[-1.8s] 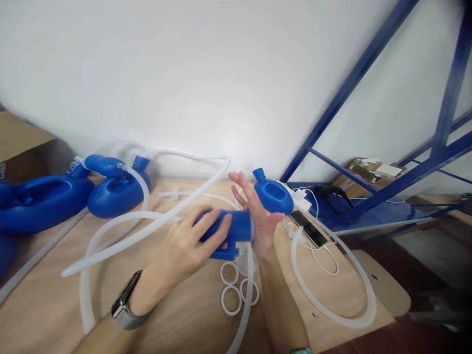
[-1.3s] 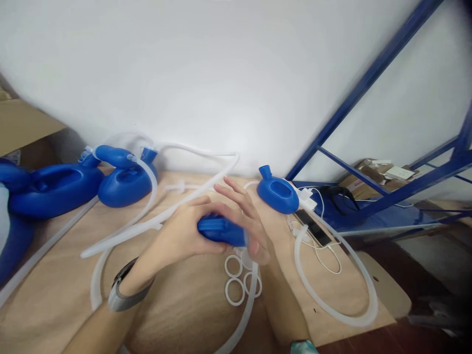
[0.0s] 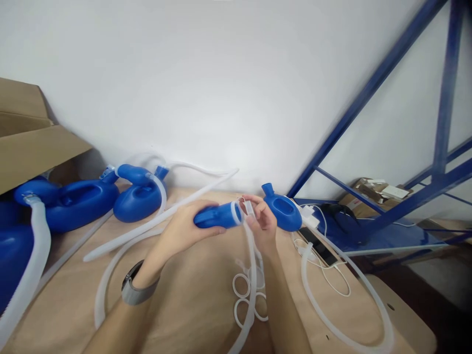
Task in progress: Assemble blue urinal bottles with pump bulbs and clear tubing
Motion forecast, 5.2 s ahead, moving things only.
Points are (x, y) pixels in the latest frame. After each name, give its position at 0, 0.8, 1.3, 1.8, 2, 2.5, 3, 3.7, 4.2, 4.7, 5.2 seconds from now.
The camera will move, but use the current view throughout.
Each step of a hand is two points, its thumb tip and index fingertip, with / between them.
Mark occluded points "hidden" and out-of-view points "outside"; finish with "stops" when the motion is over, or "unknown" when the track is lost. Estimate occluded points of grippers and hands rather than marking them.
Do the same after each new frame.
small blue pump bulb: (218, 215) (217, 230) (221, 235) (222, 270) (223, 248) (222, 226) (221, 223) (223, 222) (222, 225) (225, 228) (224, 224)
clear corrugated tube with end cap: (100, 310) (114, 298) (118, 303) (137, 288) (132, 290) (115, 306) (114, 310) (114, 311) (114, 313) (118, 312) (118, 312)
clear plastic cap with tab: (249, 208) (244, 233) (248, 236) (263, 276) (255, 242) (245, 221) (245, 222) (240, 213) (244, 221) (250, 222) (250, 221)
left hand: (224, 228)/(219, 206) (223, 243)/(226, 221) (232, 241)/(224, 234) (232, 256)/(232, 245) (236, 257)/(231, 237) (234, 235)/(230, 214) (229, 228)/(226, 210) (232, 229)/(228, 211) (230, 229)/(228, 211) (233, 232)/(231, 214) (234, 231)/(229, 211)
right hand: (247, 214)/(255, 217) (239, 246)/(229, 211) (225, 256)/(231, 219) (237, 312)/(239, 265) (279, 276)/(244, 242) (239, 221)/(234, 221) (239, 217)/(231, 214) (239, 217)/(232, 215) (232, 220)/(226, 217) (234, 226)/(230, 224) (237, 227)/(231, 216)

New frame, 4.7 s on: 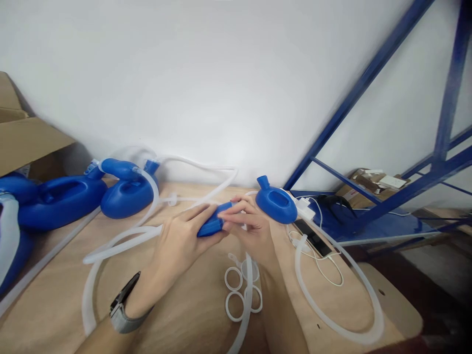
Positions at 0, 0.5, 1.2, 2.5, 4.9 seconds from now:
small blue pump bulb: (213, 222) (212, 218) (213, 256) (212, 239) (189, 223)
clear corrugated tube with end cap: (88, 315) (88, 314) (109, 296) (96, 314) (44, 335)
clear plastic cap with tab: (239, 216) (238, 215) (244, 238) (241, 226) hidden
clear plastic cap with tab: (249, 270) (249, 270) hidden hidden (210, 236)
left hand: (222, 226)/(220, 208) (222, 225)/(217, 205) (226, 239)/(223, 233) (227, 233)/(216, 232) (220, 245)/(229, 221)
right hand: (220, 220)/(215, 218) (223, 222)/(216, 210) (229, 257)/(230, 210) (231, 226)/(218, 205) unknown

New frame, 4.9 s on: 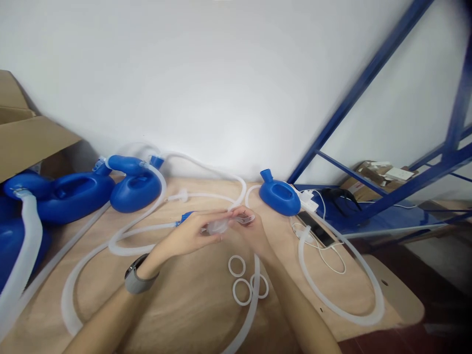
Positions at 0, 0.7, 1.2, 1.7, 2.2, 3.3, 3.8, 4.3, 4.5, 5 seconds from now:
blue urinal bottle: (280, 197) (280, 197) (280, 197) (277, 196) (260, 219) (263, 224) (264, 232) (263, 236) (261, 235) (267, 235)
clear plastic cap with tab: (217, 227) (212, 256) (223, 236) (219, 234) (201, 249) stops
white plastic ring: (237, 265) (242, 237) (232, 234) (229, 232) (233, 207) (248, 215) (249, 222) (250, 231) (251, 237) (251, 237)
left hand: (227, 236)/(235, 213) (209, 270)/(214, 255) (236, 243)/(246, 222) (230, 244)/(235, 222) (234, 216)/(233, 200) (243, 230)/(249, 212) (249, 202)/(254, 207) (268, 237)/(271, 219) (221, 193)/(222, 190) (196, 240)/(199, 236)

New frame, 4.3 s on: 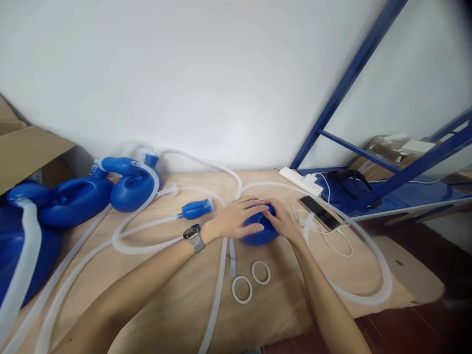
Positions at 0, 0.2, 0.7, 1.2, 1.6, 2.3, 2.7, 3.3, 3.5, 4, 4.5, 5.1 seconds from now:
blue urinal bottle: (258, 226) (256, 226) (264, 225) (272, 237) (265, 240) (271, 243) stops
clear corrugated tube with end cap: (211, 325) (211, 325) (211, 325) (211, 325) (211, 325) (211, 325) (211, 325) (222, 323) (218, 273) (185, 327) (215, 279) (205, 228)
clear plastic cap with tab: (200, 243) (200, 243) (200, 243) (207, 234) (232, 227) (195, 258) (190, 253) stops
clear corrugated tube with end cap: (382, 261) (382, 261) (382, 261) (382, 261) (382, 261) (382, 261) (382, 261) (386, 264) (387, 266) (386, 269) (386, 265) (386, 265)
left hand: (264, 227)/(268, 209) (216, 187)/(218, 183) (194, 235)/(198, 230) (211, 239)/(216, 220) (237, 235)/(238, 211) (190, 268)/(206, 248) (186, 200)/(187, 198) (224, 328)/(230, 278) (203, 307)/(225, 272) (206, 278)/(216, 247) (164, 338)/(193, 276) (190, 270)/(196, 213)
right hand: (261, 207)/(261, 206) (262, 207)/(263, 207) (274, 207)/(274, 203) (279, 222)/(280, 215) (271, 222)/(271, 214) (241, 303)/(234, 282) (245, 272)/(235, 261) (248, 256)/(242, 247) (246, 253)/(241, 245) (237, 224)/(232, 222) (249, 197)/(259, 174) (269, 168)/(262, 156)

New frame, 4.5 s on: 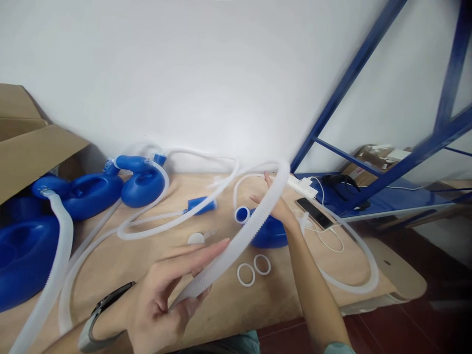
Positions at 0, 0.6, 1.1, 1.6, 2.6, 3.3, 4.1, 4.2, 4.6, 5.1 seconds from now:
clear corrugated tube with end cap: (221, 264) (214, 220) (195, 244) (195, 284) (187, 272) (179, 269) (176, 245) (177, 244) (185, 247) (183, 276)
left hand: (190, 294)/(212, 247) (202, 252)/(206, 205) (260, 183)/(250, 171) (247, 210)/(252, 189) (240, 214)/(241, 204) (231, 222)/(244, 207) (231, 219)/(248, 215) (233, 222)/(249, 213) (239, 227)/(252, 209) (244, 227)/(246, 211)
right hand: (250, 194)/(260, 174) (269, 168)/(264, 157) (226, 202)/(217, 201) (205, 245)/(193, 236) (260, 222)/(257, 212) (260, 225)/(257, 211) (260, 228)/(256, 214) stops

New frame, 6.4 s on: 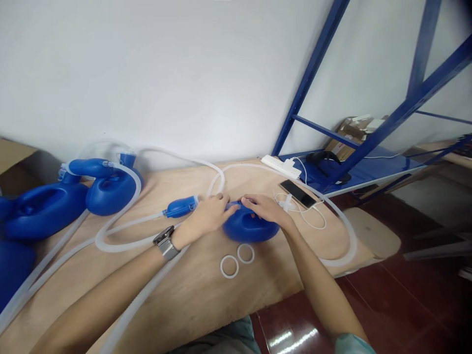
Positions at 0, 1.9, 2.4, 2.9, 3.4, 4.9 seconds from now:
blue urinal bottle: (251, 222) (253, 206) (259, 206) stops
clear corrugated tube with end cap: (144, 295) (147, 279) stops
clear plastic cap with tab: hidden hidden (184, 237) (184, 244) (187, 247) hidden
white plastic ring: (246, 254) (246, 254) (244, 250) (232, 259) (235, 249) hidden
white plastic ring: (229, 266) (229, 266) (229, 266) (225, 265) (229, 249) hidden
right hand: (240, 199)/(238, 205) (250, 201)/(248, 196) (240, 254)/(233, 248) (227, 266)/(220, 256) (229, 256)/(225, 252) (219, 254)/(216, 243)

